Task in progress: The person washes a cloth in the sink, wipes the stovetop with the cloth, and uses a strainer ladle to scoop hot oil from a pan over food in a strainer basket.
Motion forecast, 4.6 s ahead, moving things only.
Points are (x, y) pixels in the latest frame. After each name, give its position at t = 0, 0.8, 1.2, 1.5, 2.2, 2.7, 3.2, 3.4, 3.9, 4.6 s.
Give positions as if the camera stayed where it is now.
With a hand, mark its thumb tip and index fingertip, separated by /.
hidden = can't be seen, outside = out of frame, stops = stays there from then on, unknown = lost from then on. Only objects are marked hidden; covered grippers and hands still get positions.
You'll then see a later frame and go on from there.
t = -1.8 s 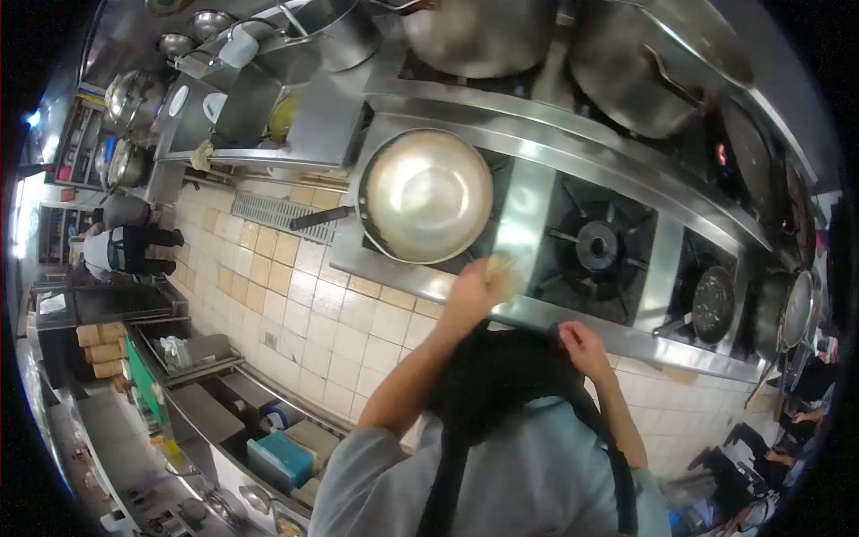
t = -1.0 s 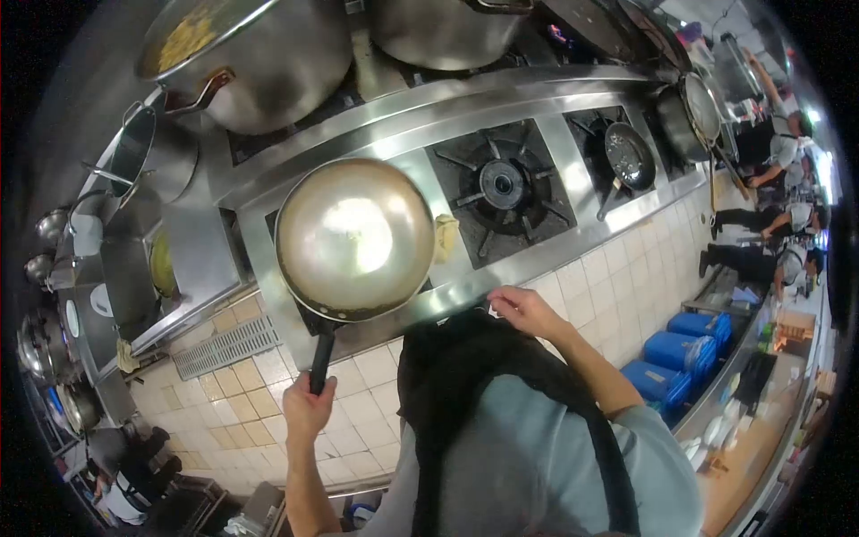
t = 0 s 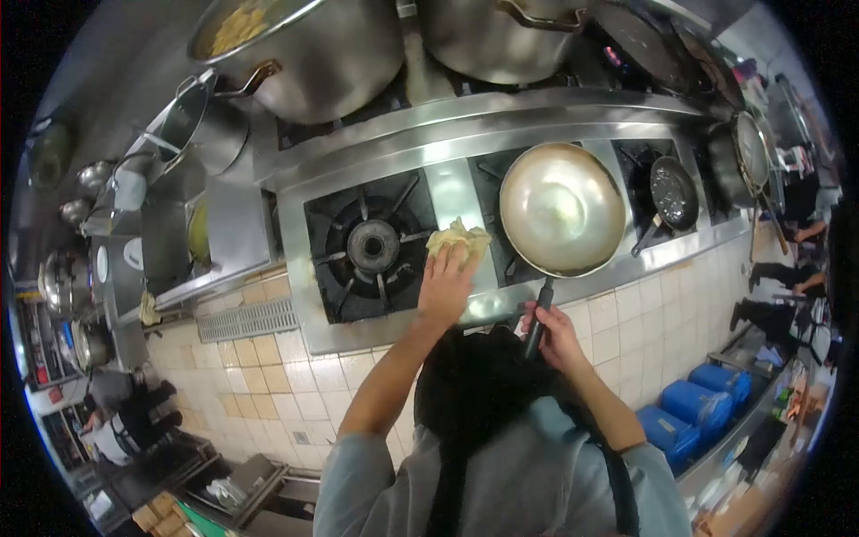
pale yellow wiping cloth: (458, 243) (447, 101) (280, 157) (303, 149) (371, 163) (280, 197) (316, 337) (316, 332) (290, 211) (425, 159)
left hand: (472, 281)/(475, 254) (445, 122)/(446, 102) (275, 173)/(273, 158) (299, 167)/(295, 148) (363, 180)/(376, 167) (287, 224)/(289, 207) (335, 355)/(321, 336) (333, 351)/(323, 332) (289, 209)/(285, 200) (451, 171)/(451, 159)

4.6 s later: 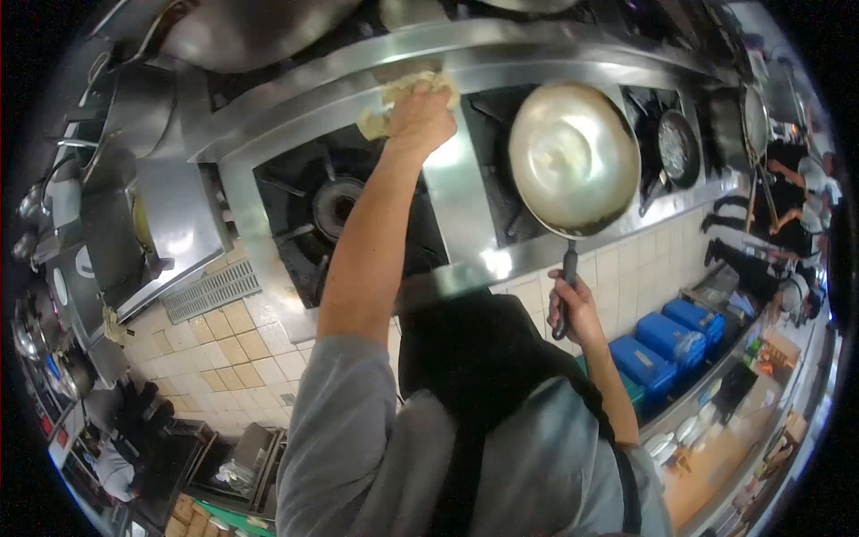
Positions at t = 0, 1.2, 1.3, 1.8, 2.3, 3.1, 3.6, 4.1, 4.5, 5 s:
large silver frying pan with black handle: (574, 161) (570, 161) (569, 159) (476, 204) (354, 211) (361, 208) (350, 211) (346, 210) (347, 209) (327, 236)
pale yellow wiping cloth: (407, 99) (319, 303) (320, 302) (253, 319) (170, 127) (199, 185) (201, 237) (228, 324) (300, 317) (306, 388)
left hand: (443, 114)/(441, 98) (334, 316)/(326, 304) (335, 316)/(326, 306) (260, 329)/(250, 318) (186, 155)/(179, 137) (210, 211)/(209, 196) (185, 249)/(180, 245) (231, 339)/(222, 326) (324, 341)/(315, 327) (308, 402)/(296, 391)
right hand: (560, 282)/(552, 275) (568, 289)/(565, 284) (566, 291)/(566, 286) (505, 350)/(506, 346) (415, 340)/(419, 329) (414, 335)/(416, 316) (407, 340)/(418, 326) (412, 345)/(411, 333) (417, 354)/(414, 340) (337, 385)/(341, 383)

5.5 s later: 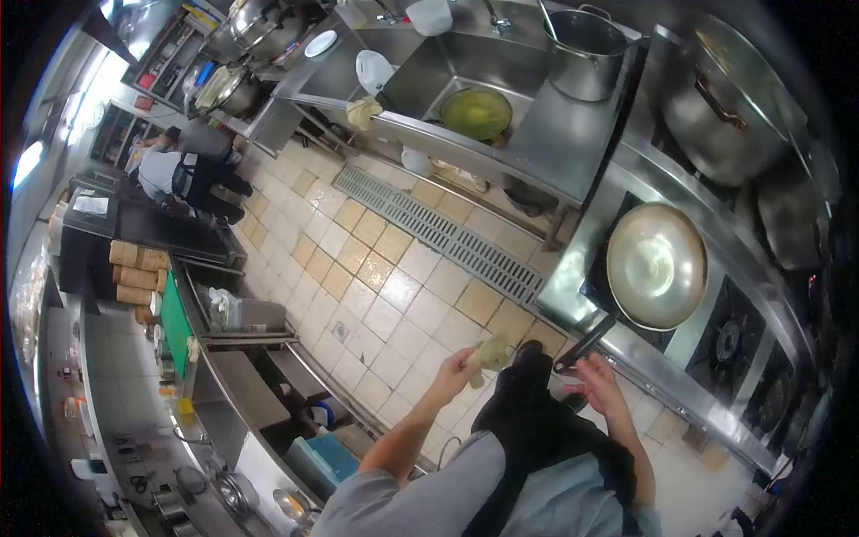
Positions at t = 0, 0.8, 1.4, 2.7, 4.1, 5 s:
pale yellow wiping cloth: (490, 356) (656, 427) (728, 301) (704, 410) (811, 303) (806, 309)
left hand: (480, 365)/(482, 352) (661, 419)/(663, 401) (729, 313)/(729, 295) (692, 416)/(700, 418) (806, 317)/(813, 301) (797, 324)/(805, 316)
right hand: (581, 362)/(575, 352) (659, 487)/(654, 479) (660, 477)/(656, 475) (631, 495)/(624, 495) (688, 500)/(682, 501) (706, 479)/(700, 481)

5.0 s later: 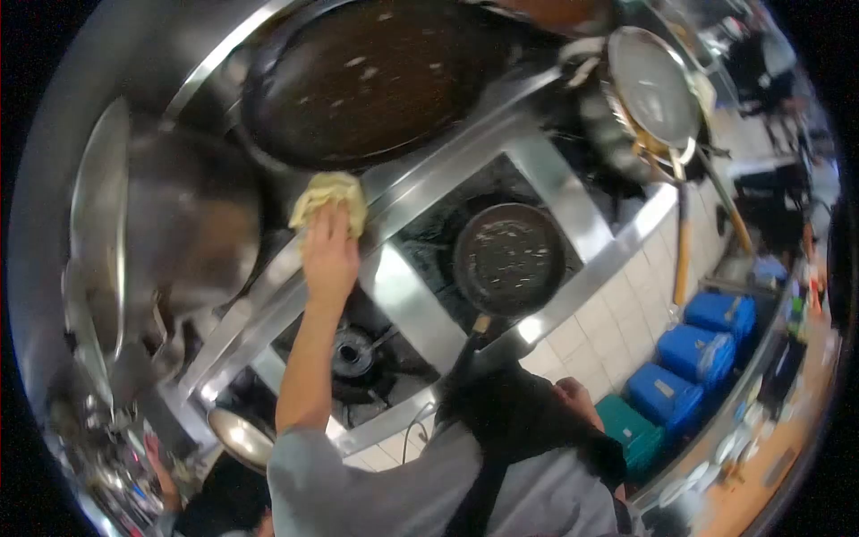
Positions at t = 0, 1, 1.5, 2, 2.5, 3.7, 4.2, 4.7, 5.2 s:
pale yellow wiping cloth: (329, 201) (525, 84) (556, 61) (538, 130) (568, 195) (603, 190) (536, 125) (584, 193) (661, 227)
left hand: (347, 236)/(342, 204) (529, 100)/(543, 81) (562, 74)/(573, 60) (553, 144)/(547, 139) (581, 222)/(577, 196) (603, 176)/(589, 166) (540, 132)/(534, 113) (590, 211)/(586, 190) (659, 243)/(659, 226)
right hand: (553, 387)/(557, 385) (618, 347)/(618, 347) (636, 338)/(634, 339) (635, 333)/(636, 329) (657, 311)/(656, 309) (683, 303)/(681, 303) (677, 302)/(677, 300) (676, 295)/(674, 293) (686, 322)/(685, 323)

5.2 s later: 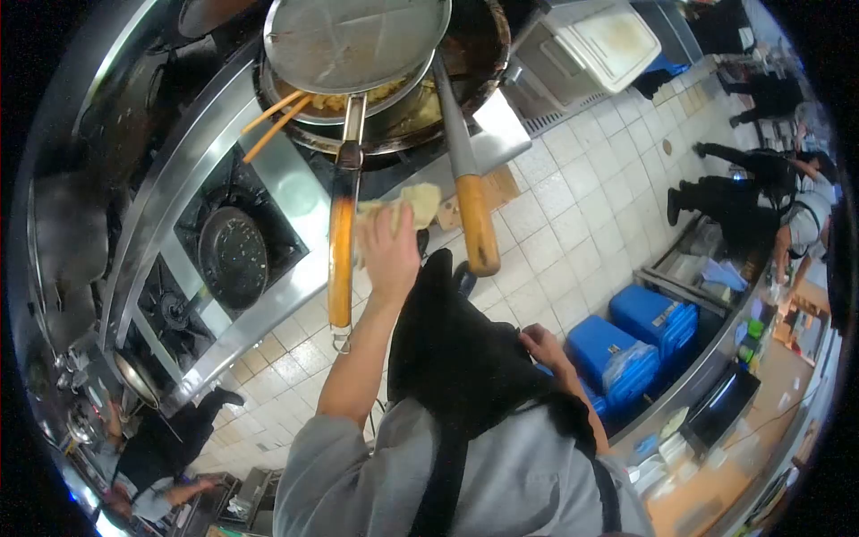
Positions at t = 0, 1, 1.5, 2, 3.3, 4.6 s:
pale yellow wiping cloth: (409, 207) (321, 246) (294, 296) (194, 391) (172, 378) (172, 378)
mesh strainer ladle with wooden handle: (356, 35) (356, 35) (356, 35) (356, 35) (356, 35) outside
left hand: (410, 229)/(405, 206) (344, 274)/(342, 257) (292, 322)/(284, 312) (200, 406)/(198, 402) (208, 401)/(193, 397) (281, 393)/(282, 391)
right hand: (521, 335)/(525, 335) (504, 332)/(508, 329) (476, 360)/(481, 356) (343, 411)/(350, 401) (359, 398)/(363, 384) (204, 232)/(225, 194)

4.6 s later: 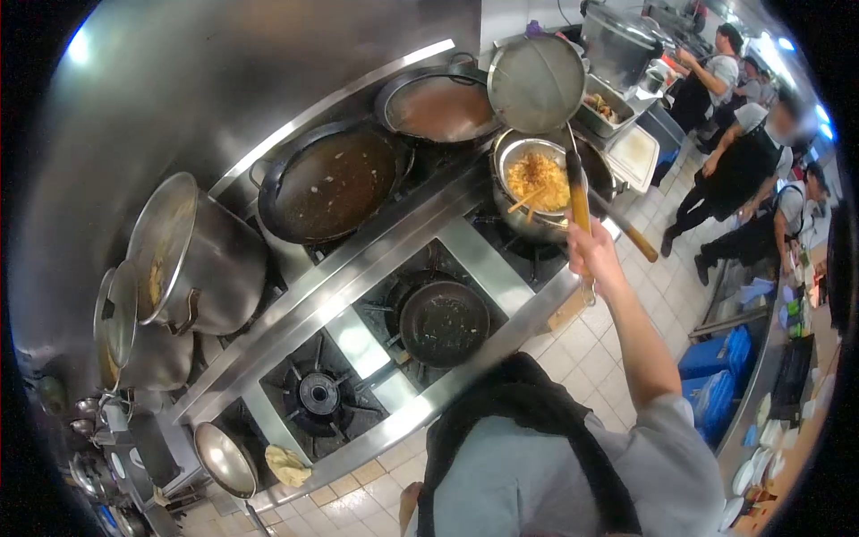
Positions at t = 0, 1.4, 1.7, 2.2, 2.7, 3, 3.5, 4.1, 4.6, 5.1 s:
mesh strainer ladle with wooden handle: (536, 85) (442, 92) (436, 101) (432, 102) (452, 72) (483, 49) (479, 86) (445, 109) (426, 100) (463, 58)
left hand: (422, 487)/(421, 486) (444, 476)/(448, 476) (440, 477)/(444, 478) (435, 475)/(439, 475) (429, 473)/(437, 474) (432, 474)/(435, 477) (435, 474)/(436, 476) stops
right hand: (573, 226)/(567, 218) (510, 151)/(512, 157) (509, 160)/(507, 163) (510, 164)/(504, 167) (527, 143)/(521, 149) (546, 129)/(545, 128) (552, 148)/(552, 152) (526, 158)/(520, 164) (494, 147)/(486, 153) (524, 128)/(519, 129)

